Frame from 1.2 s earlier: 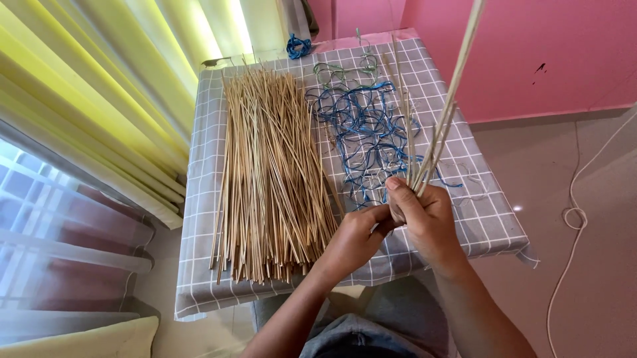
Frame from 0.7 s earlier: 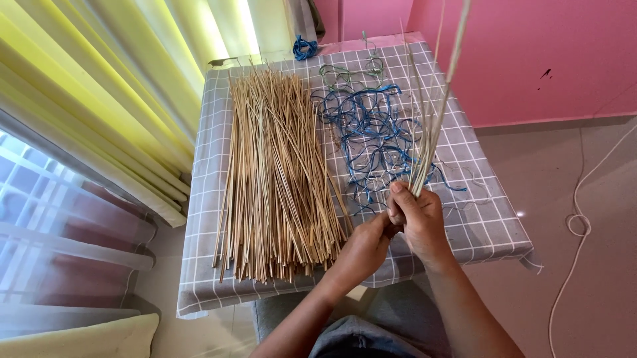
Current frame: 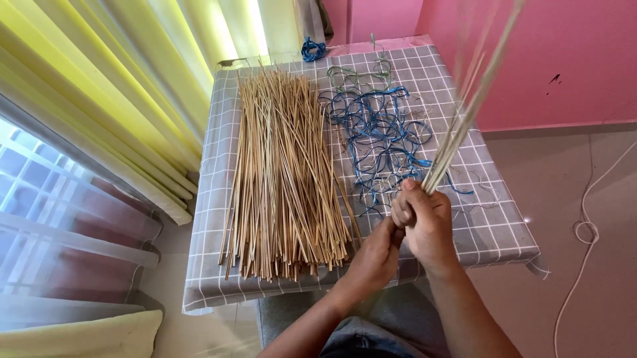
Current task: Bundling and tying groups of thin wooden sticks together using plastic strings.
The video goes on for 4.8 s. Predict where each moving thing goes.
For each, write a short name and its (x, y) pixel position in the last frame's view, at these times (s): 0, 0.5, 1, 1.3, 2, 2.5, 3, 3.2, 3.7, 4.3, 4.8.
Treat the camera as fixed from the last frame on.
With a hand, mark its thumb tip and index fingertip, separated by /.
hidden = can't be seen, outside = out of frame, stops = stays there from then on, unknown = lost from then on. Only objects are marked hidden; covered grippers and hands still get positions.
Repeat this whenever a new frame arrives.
small bunch of thin wooden sticks: (442, 159) (375, 176) (342, 189) (339, 187) (348, 187) (347, 183) (345, 184) (344, 185) (341, 186) (343, 188) (349, 190)
left hand: (398, 233)/(407, 224) (361, 255)/(367, 266) (335, 259)/(353, 268) (330, 255)/(347, 249) (337, 254)/(349, 252) (333, 250)/(336, 255) (336, 252)/(340, 257) (332, 252)/(336, 260) (328, 251)/(334, 261) (331, 252)/(336, 258) (333, 254)/(337, 265)
right hand: (407, 183)/(403, 209) (363, 213)/(345, 212) (332, 222)/(324, 233) (327, 218)/(317, 227) (339, 225)/(336, 209) (342, 221)/(342, 210) (343, 222)/(344, 210) (343, 223)/(342, 209) (343, 224)/(343, 212) (343, 220)/(345, 218) (343, 221)/(339, 215)

